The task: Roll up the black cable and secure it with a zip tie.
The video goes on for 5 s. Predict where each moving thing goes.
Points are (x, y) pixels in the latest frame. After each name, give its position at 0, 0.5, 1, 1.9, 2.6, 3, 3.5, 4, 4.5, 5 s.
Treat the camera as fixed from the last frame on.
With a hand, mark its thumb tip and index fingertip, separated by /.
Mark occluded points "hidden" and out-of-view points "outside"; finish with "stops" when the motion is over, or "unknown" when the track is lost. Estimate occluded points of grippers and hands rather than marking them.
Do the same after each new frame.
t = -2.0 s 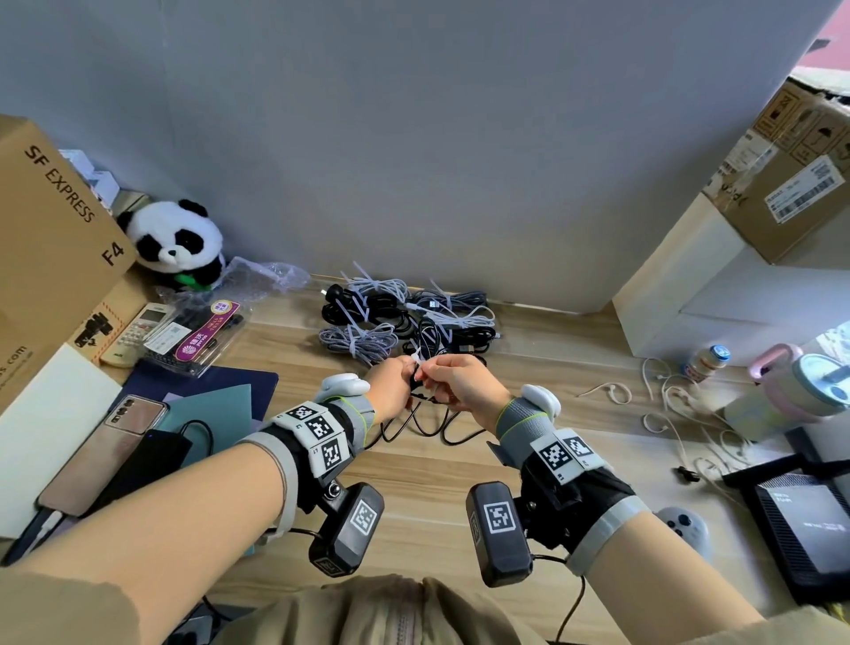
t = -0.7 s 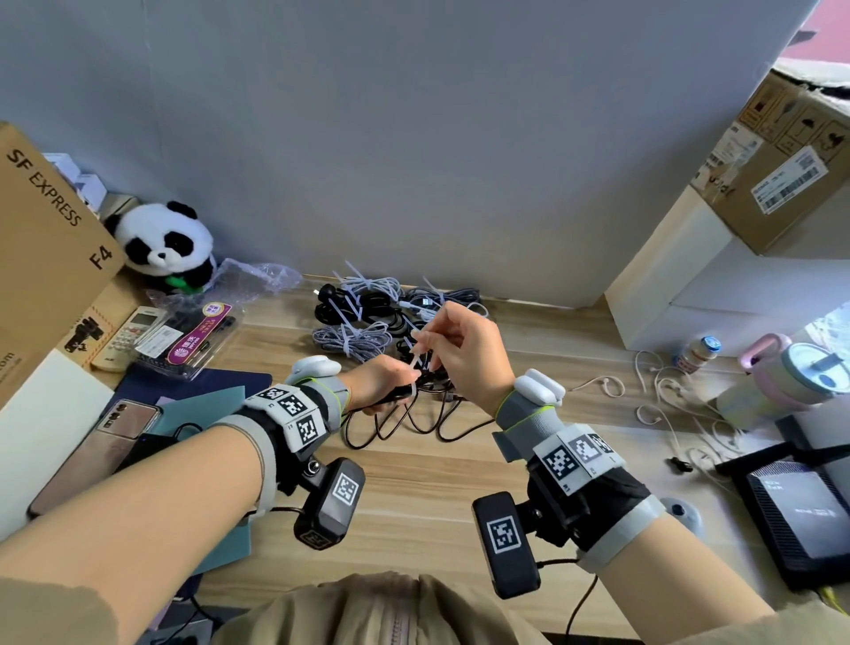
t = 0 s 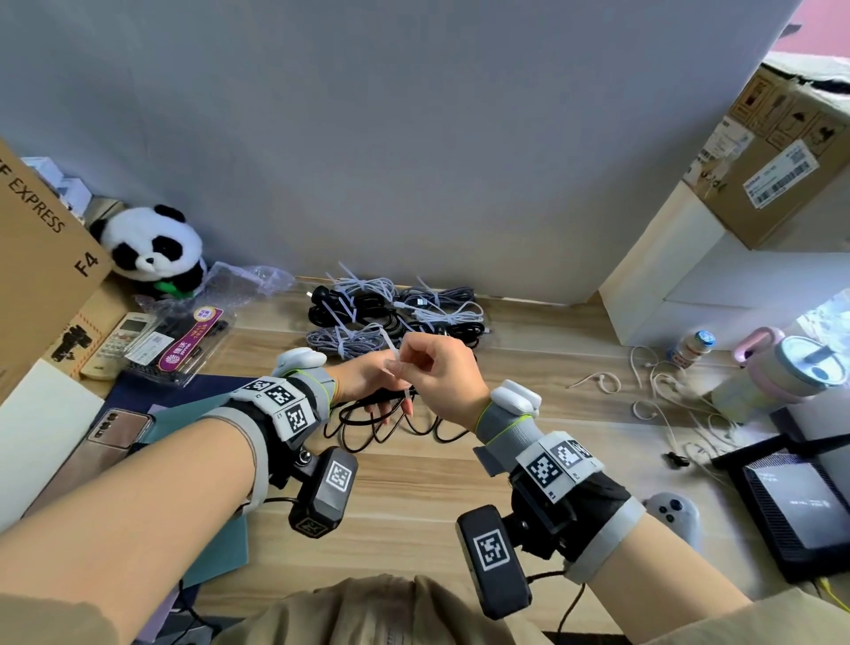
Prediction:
black cable: (393, 395) (422, 384) (399, 394) (385, 387) (409, 373) (413, 367) (412, 368) (415, 368) (418, 368) (426, 368)
white zip tie: (390, 346) (436, 358) (409, 360) (391, 346) (417, 354) (420, 358) (419, 359) (421, 360) (423, 360) (429, 363)
left hand: (411, 393)/(415, 386) (353, 321)/(373, 351) (397, 369)/(403, 388) (392, 377)/(389, 392) (417, 378)/(422, 360) (426, 381)/(414, 350) (421, 381)/(414, 349) (427, 382)/(425, 358) (432, 373)/(425, 378) (434, 374)/(433, 387)
right hand: (388, 362)/(412, 373) (433, 333)/(446, 350) (401, 346)/(418, 360) (392, 356)/(406, 375) (431, 339)/(436, 353) (434, 344)/(439, 355) (433, 343)/(437, 351) (436, 348)/(442, 356) (436, 347)/(445, 358) (448, 349)/(454, 356)

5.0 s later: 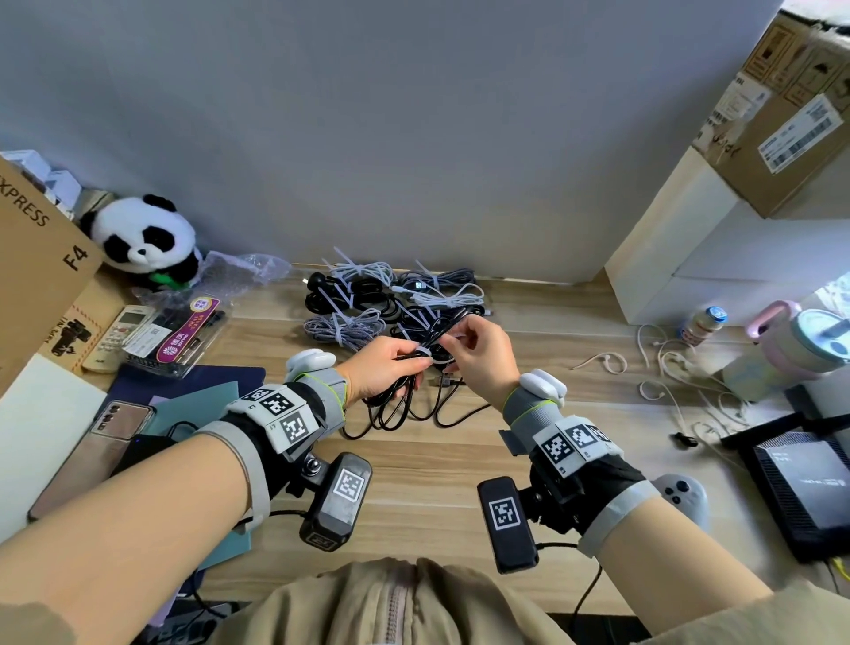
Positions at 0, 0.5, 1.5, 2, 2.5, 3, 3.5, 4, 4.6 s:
black cable: (420, 354) (430, 353) (416, 356) (399, 358) (387, 394) (373, 404) (341, 356) (327, 324) (322, 333)
white zip tie: (424, 348) (434, 349) (425, 348) (417, 360) (392, 385) (395, 401) (348, 360) (336, 330) (325, 346)
thin black cable: (436, 415) (436, 415) (436, 415) (436, 415) (436, 415) (436, 415) (436, 415) (436, 415) (385, 428)
left hand: (429, 359)/(427, 373) (437, 357)/(432, 374) (430, 360)/(427, 366) (422, 370)/(413, 360) (408, 417)/(399, 384) (379, 415)/(389, 399) (338, 356)/(337, 342) (318, 324)/(317, 323) (308, 347)/(310, 346)
right hand: (443, 334)/(449, 340) (452, 335)/(462, 344) (441, 339)/(442, 354) (418, 329)/(441, 357) (395, 383)/(399, 386) (414, 357)/(415, 364) (386, 373)/(382, 367) (374, 353)/(366, 344) (398, 425)/(404, 432)

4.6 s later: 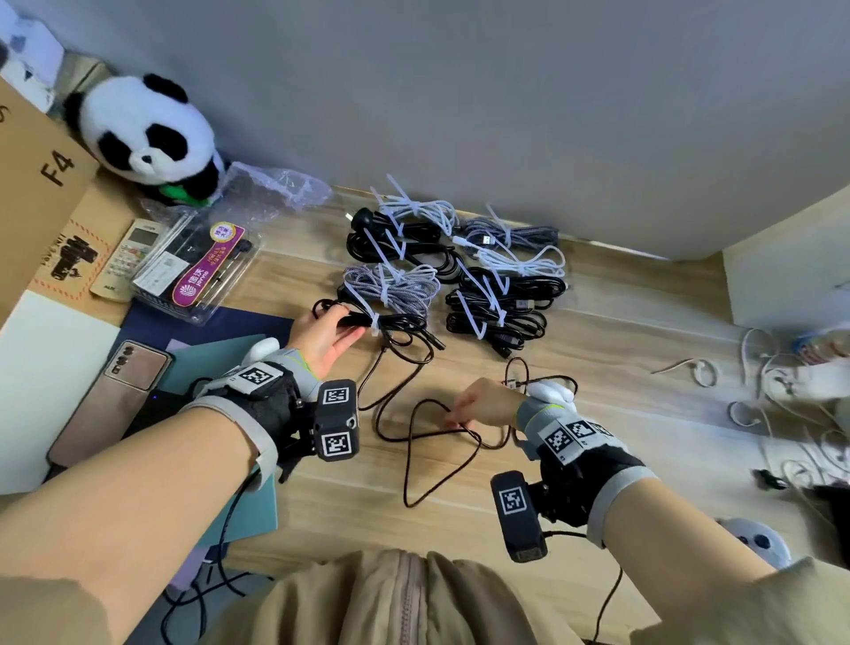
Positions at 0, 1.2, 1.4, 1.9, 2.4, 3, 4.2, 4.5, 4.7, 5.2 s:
thin black cable: (438, 439) (448, 476) (447, 477) (466, 496) (489, 501) (506, 481) (502, 450) (499, 427) (460, 427) (439, 422)
left hand: (351, 311)/(352, 310) (412, 439)/(404, 432) (407, 441)/(413, 430) (440, 418)/(420, 437) (446, 427)/(444, 437) (496, 438)/(483, 392) (502, 430)/(496, 400) (500, 403)/(494, 414) (476, 376)/(470, 388) (457, 383)/(457, 393)
right hand: (446, 416)/(452, 424) (445, 417)/(437, 424) (447, 411)/(443, 423) (501, 393)/(491, 416) (496, 386)/(478, 420) (490, 373)/(510, 370) (522, 344)/(516, 345) (530, 328)/(517, 331) (497, 381)/(480, 406) (505, 357)/(535, 386)

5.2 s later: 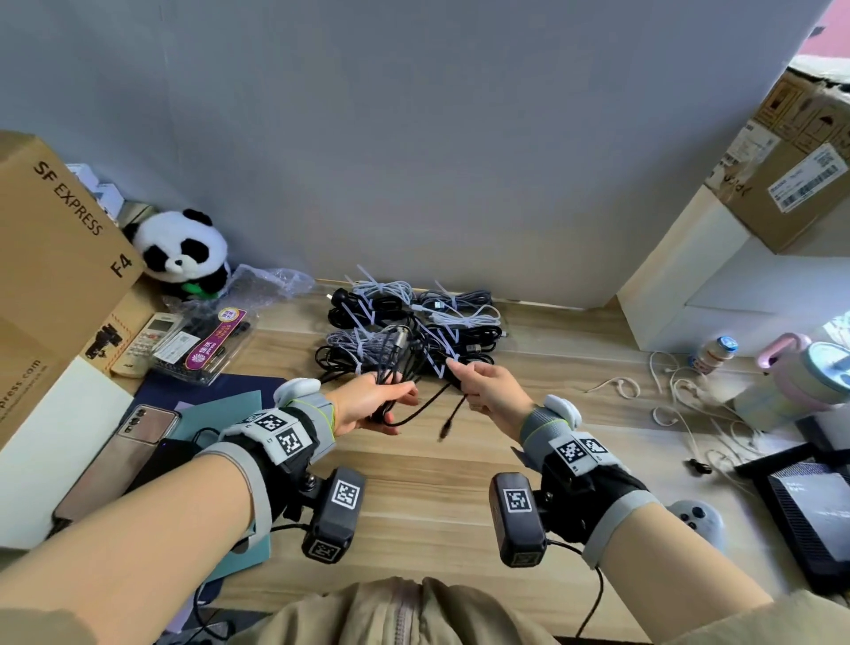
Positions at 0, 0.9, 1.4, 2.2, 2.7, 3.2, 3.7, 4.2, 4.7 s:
thin black cable: (396, 372) (463, 403) (490, 401) (514, 351) (497, 352) (459, 357) (436, 372) (414, 340) (442, 357)
white zip tie: (620, 387) (620, 387) (620, 387) (618, 385) (547, 376) (482, 356) (462, 380) (473, 366) (466, 364)
left hand: (416, 383)/(417, 394) (477, 427)/(468, 428) (503, 423)/(490, 425) (528, 365)/(518, 374) (507, 366)/(500, 372) (473, 378)/(462, 381) (448, 402)/(433, 405) (435, 334)/(425, 367) (432, 351)/(442, 390)
right hand: (449, 361)/(472, 376) (457, 380)/(463, 383) (509, 382)/(502, 390) (589, 383)/(597, 400) (524, 395)/(517, 398) (459, 391)/(459, 389) (467, 358)/(466, 374) (481, 361)/(471, 372) (464, 355)/(461, 368)

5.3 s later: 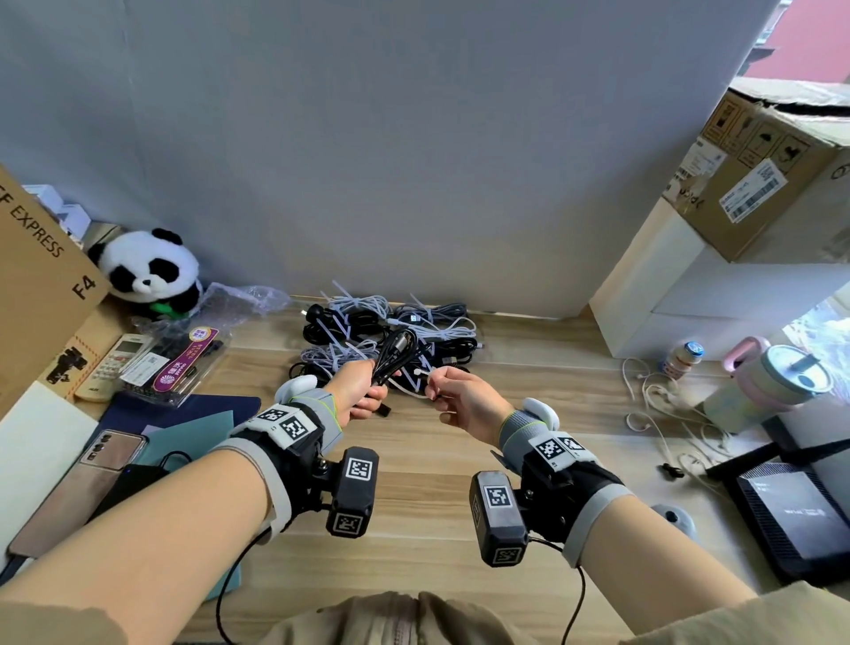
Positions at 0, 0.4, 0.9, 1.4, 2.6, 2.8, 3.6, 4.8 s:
thin black cable: (392, 359) (395, 375) (401, 383) (401, 387) (425, 416) (423, 411) (392, 392) (384, 391)
white zip tie: (416, 383) (399, 361) (396, 352) (396, 354) (414, 395) (416, 386) (413, 339) (397, 332)
left hand: (370, 362)/(393, 373) (380, 365)/(390, 380) (396, 364)/(407, 368) (398, 371)/(410, 370) (420, 372)/(399, 411) (421, 378)/(418, 402) (409, 381)/(398, 401) (406, 375)/(403, 385)
right hand: (431, 376)/(431, 381) (418, 360)/(415, 367) (411, 349)/(404, 354) (411, 354)/(404, 360) (419, 361)/(431, 369) (417, 345)/(427, 354) (394, 364)/(413, 378) (395, 346)/(408, 357)

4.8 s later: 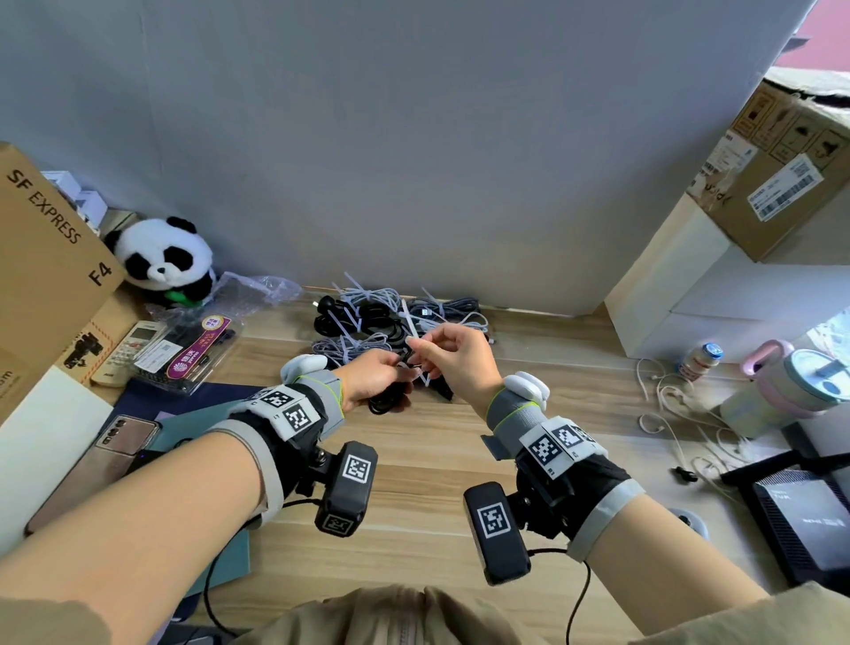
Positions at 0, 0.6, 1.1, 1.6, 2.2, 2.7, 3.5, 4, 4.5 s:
thin black cable: (394, 386) (396, 354) (402, 354) (403, 354) (400, 366) (402, 371) (401, 378) (398, 374) (417, 401)
white zip tie: (410, 327) (417, 323) (409, 347) (410, 350) (414, 354) (420, 367) (417, 370) (415, 371) (424, 405)
left hand: (417, 370)/(414, 380) (413, 358)/(415, 362) (423, 368)/(414, 362) (425, 360)/(416, 360) (414, 359)/(410, 377) (414, 375)/(403, 392) (416, 378)/(418, 394) (412, 377)/(409, 392) (421, 405)/(410, 413)
right hand: (407, 341)/(420, 352) (424, 334)/(422, 346) (417, 343)/(423, 351) (418, 339)/(423, 348) (417, 342)/(424, 347) (423, 354)/(422, 361) (420, 353)/(427, 366) (419, 360)/(426, 375) (403, 388)/(406, 389)

